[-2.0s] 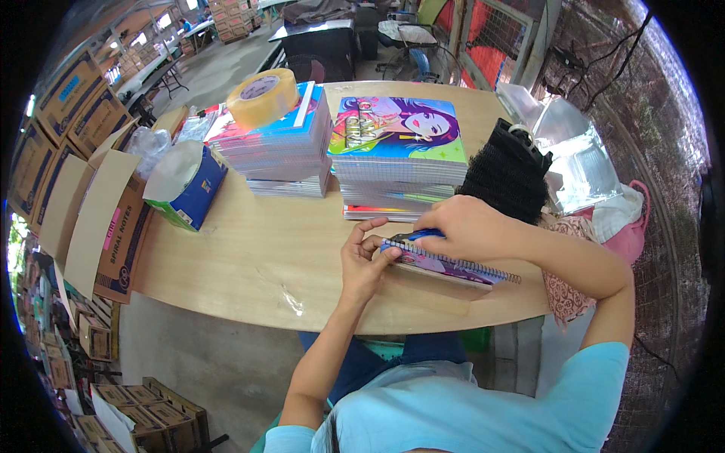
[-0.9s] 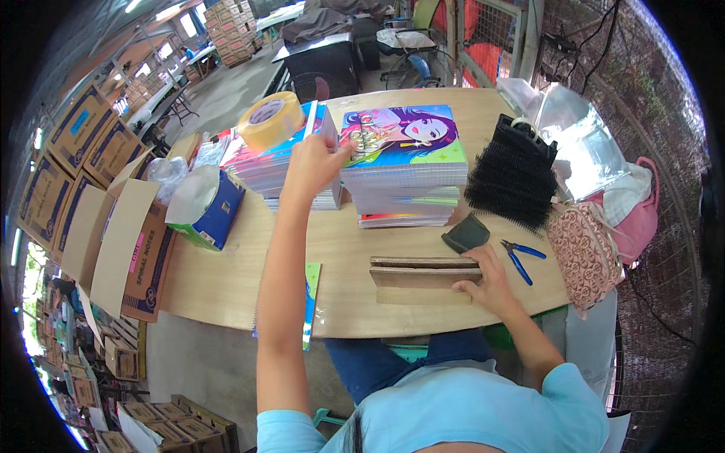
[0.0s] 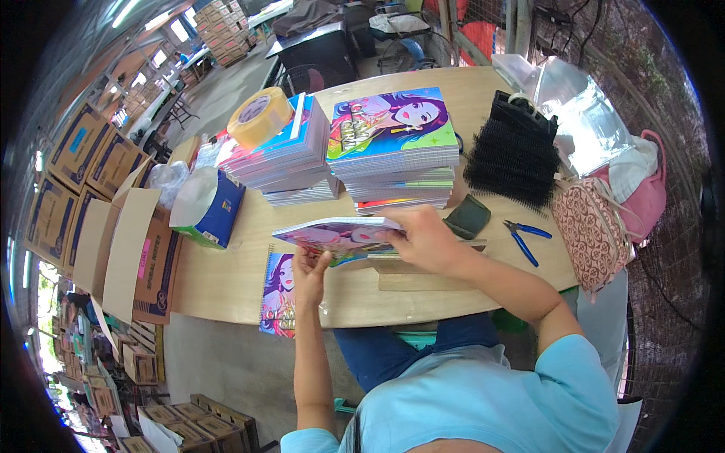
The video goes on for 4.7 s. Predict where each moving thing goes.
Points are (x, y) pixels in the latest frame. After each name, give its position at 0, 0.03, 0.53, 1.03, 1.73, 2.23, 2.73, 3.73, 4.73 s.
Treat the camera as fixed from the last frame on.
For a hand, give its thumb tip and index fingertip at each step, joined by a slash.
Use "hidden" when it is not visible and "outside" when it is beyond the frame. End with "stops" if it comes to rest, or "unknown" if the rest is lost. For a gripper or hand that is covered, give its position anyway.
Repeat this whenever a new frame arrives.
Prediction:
colorful Glam Girl notebook: (338, 236) (343, 235) (418, 259) (427, 250) (409, 254) (409, 253) (411, 256) (421, 253) (441, 254)
dark green rubber pad: (467, 217) (467, 217) (467, 217) (467, 217) (467, 217) (467, 217) (467, 217) (479, 226) (457, 216)
black spiral binding coil: hidden hidden hidden hidden (512, 233) (511, 240) (498, 269) (509, 267) (486, 251)
left hand: (331, 252)/(321, 235) (336, 253)/(325, 235) (385, 272)/(370, 248) (435, 278)/(405, 245) (466, 254)/(464, 249) (466, 253)/(464, 246) (470, 267)/(470, 259) (443, 261)/(442, 248) (421, 256)/(398, 242)
right hand: (380, 236)/(377, 221) (384, 235)/(381, 219) (485, 233)/(477, 214) (502, 168)/(499, 153) (493, 246)/(485, 237) (491, 254)/(483, 246) (479, 273)/(479, 249) (494, 248)/(478, 233) (469, 230)/(457, 226)

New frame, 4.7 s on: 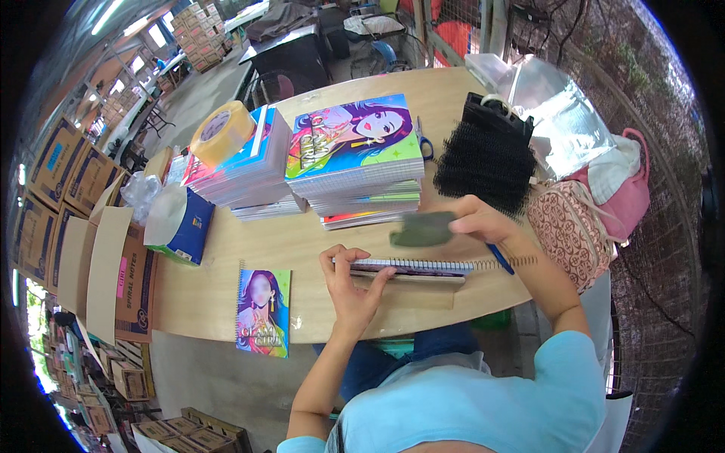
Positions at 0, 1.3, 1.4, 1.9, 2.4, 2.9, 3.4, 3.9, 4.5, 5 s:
colorful Glam Girl notebook: (408, 270) (409, 272) (407, 272) (409, 267) (408, 268) (282, 300) (268, 311) (267, 305) stops
blue-handled cutting pliers: (498, 256) (498, 256) (481, 240) (360, 243) (350, 256) (476, 233) (488, 238) stops
dark green rubber pad: (425, 229) (386, 238) stops
slotted wooden notebook stand: (410, 289) (410, 289) (410, 289) (410, 289) (410, 289) (410, 289) (391, 282) (410, 263) stops
pink patterned handbag: (569, 232) (569, 232) (569, 232) (569, 232) (569, 232) (569, 232) (569, 232) (569, 232) (571, 248) (570, 264)
black spiral binding coil: (455, 265) (422, 267) (421, 268) (420, 264) (423, 264) (347, 295) (295, 312) stops
left hand: (389, 270)/(363, 258) (364, 270)/(346, 247) (361, 269)/(351, 253) (358, 263)/(343, 240) (363, 258)/(346, 234) (221, 240)/(233, 237) (292, 266)/(288, 259) (369, 340)/(343, 319) (553, 183)/(553, 165) (558, 172)/(565, 152)
right hand: (437, 244)/(425, 239) (440, 254)/(432, 229) (482, 245)/(491, 219) (399, 250)/(380, 221) (387, 251)/(383, 233) (478, 242)/(485, 217) (439, 280)/(441, 247) (549, 272)/(592, 274) (579, 280)/(601, 271) (575, 300)/(598, 286)

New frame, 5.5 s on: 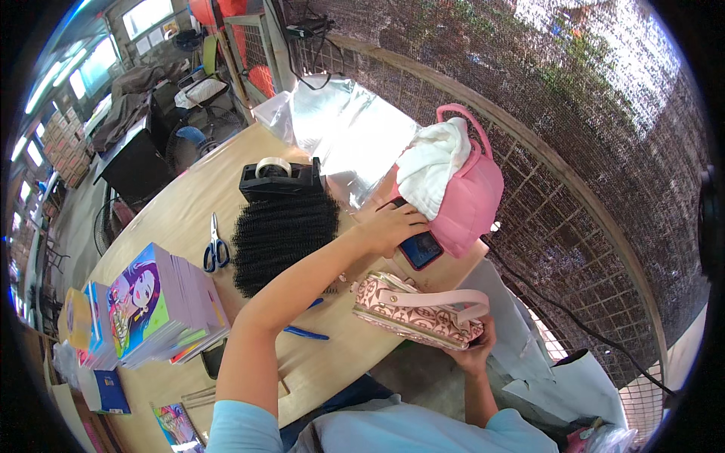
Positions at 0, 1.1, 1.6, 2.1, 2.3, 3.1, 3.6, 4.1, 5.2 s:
pink patterned handbag: (417, 310) (449, 317) (470, 306) (451, 282) (433, 317) (435, 320) (433, 303) (438, 275) (420, 289)
black smartphone in pink case: (413, 238) (411, 236) (386, 226) (385, 212) (385, 212) (385, 212) (385, 212) (385, 212) (389, 208)
stack of clear plastic bags: (349, 134) (349, 134) (349, 134) (349, 134) (349, 134) (318, 117) (335, 119) (316, 127) (315, 129)
left hand: (395, 247)/(426, 230) (391, 246)/(418, 224) (377, 226)/(407, 216) (345, 231)/(350, 225) (365, 236)/(367, 214) (360, 159)/(342, 134) (368, 177)/(376, 158) (375, 174)/(376, 159) (367, 222)/(392, 192)
right hand: (439, 347)/(470, 313) (472, 349)/(500, 319) (481, 327)/(514, 312) (468, 300)/(501, 283) (461, 341)/(492, 312) (461, 349)/(493, 320) (466, 339)/(494, 307) (470, 317)/(503, 291) (450, 314)/(480, 289)

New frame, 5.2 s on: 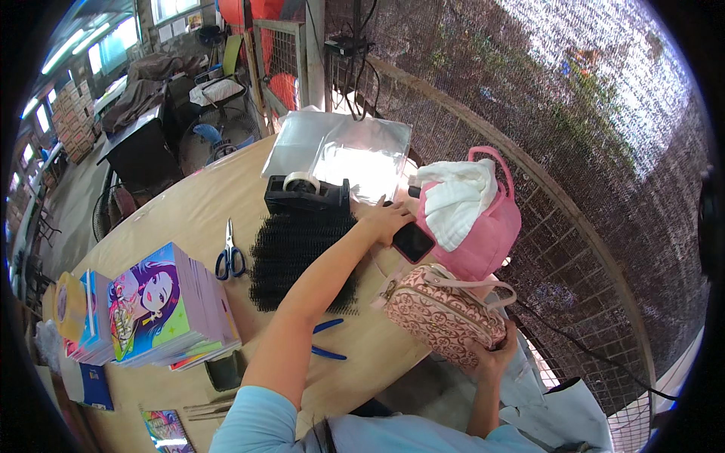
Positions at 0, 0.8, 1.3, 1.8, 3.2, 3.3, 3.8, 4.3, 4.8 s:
colorful Glam Girl notebook: (167, 431) (167, 431) (167, 431) (167, 431) (167, 431) (167, 431) (173, 443) (182, 437) (168, 438)
dark green rubber pad: (225, 370) (225, 370) (225, 370) (225, 370) (333, 368) (334, 366) (342, 360) stops
slotted wooden notebook stand: (212, 409) (212, 409) (212, 409) (212, 409) (230, 407) (224, 405) (232, 391) (249, 374) (260, 366)
pink patterned handbag: (445, 315) (421, 271) stops
black smartphone in pink case: (408, 236) (394, 208) stops
black spiral binding coil: (193, 445) (193, 445) (193, 445) (193, 445) (193, 445) (192, 443) (188, 431) (202, 433) (186, 439)
left hand: (386, 247)/(413, 220) (361, 207)/(383, 193) unknown
right hand: (466, 340)/(494, 318) (444, 291)/(472, 262) outside/(611, 428) outside (359, 375)/(342, 356) (341, 370)/(322, 350) (274, 384)/(265, 341) (279, 364)/(279, 331) (287, 354)/(287, 323)

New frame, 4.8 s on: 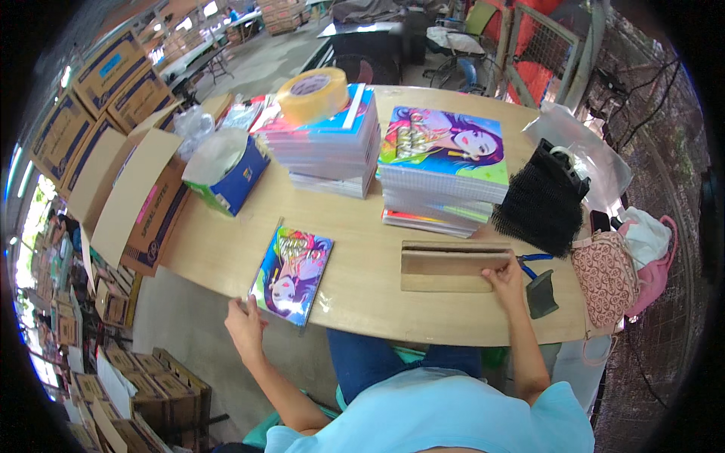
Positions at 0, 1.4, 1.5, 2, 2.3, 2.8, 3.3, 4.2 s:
colorful Glam Girl notebook: (443, 143) (354, 245) (391, 246) (416, 264) (430, 262) stops
black spiral binding coil: hidden hidden hidden hidden hidden hidden (520, 237) (518, 259)
left hand: (255, 296)/(244, 299) (334, 257)/(323, 245) (364, 263)/(351, 246) (386, 271)/(360, 240) (457, 286)/(467, 255) (475, 272)/(478, 263) stops
right hand: (482, 271)/(496, 247) (403, 243)/(399, 229) (440, 245)/(438, 233) (513, 238)/(518, 231) (527, 221)/(530, 214) (522, 210)/(524, 200) (519, 234)/(511, 224) (495, 265)/(491, 255)

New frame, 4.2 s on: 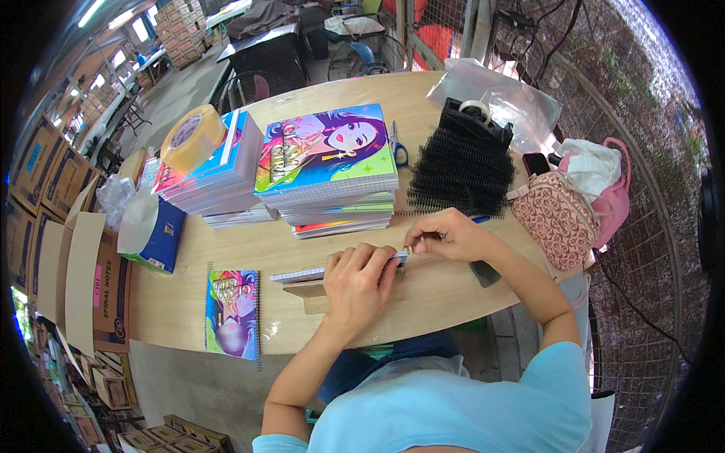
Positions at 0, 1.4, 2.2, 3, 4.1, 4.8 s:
colorful Glam Girl notebook: (336, 270) (331, 272) (344, 278) (349, 279) (360, 278) (365, 276)
dark green rubber pad: (485, 273) (477, 252) (461, 232) (416, 243) (359, 244) (327, 256)
black spiral binding coil: (439, 238) (431, 248) (431, 248) (429, 281) (389, 273) (378, 268)
left hand: (394, 262)/(391, 255) (395, 259)/(384, 254) (404, 287)/(398, 275) (345, 277)/(316, 269) (327, 272)/(302, 259) (312, 276)/(286, 253)
right hand: (414, 253)/(407, 243) (453, 265)/(488, 239) (460, 261)/(447, 228) (432, 226)/(393, 242) (369, 233)/(357, 235) (345, 258)/(340, 245)

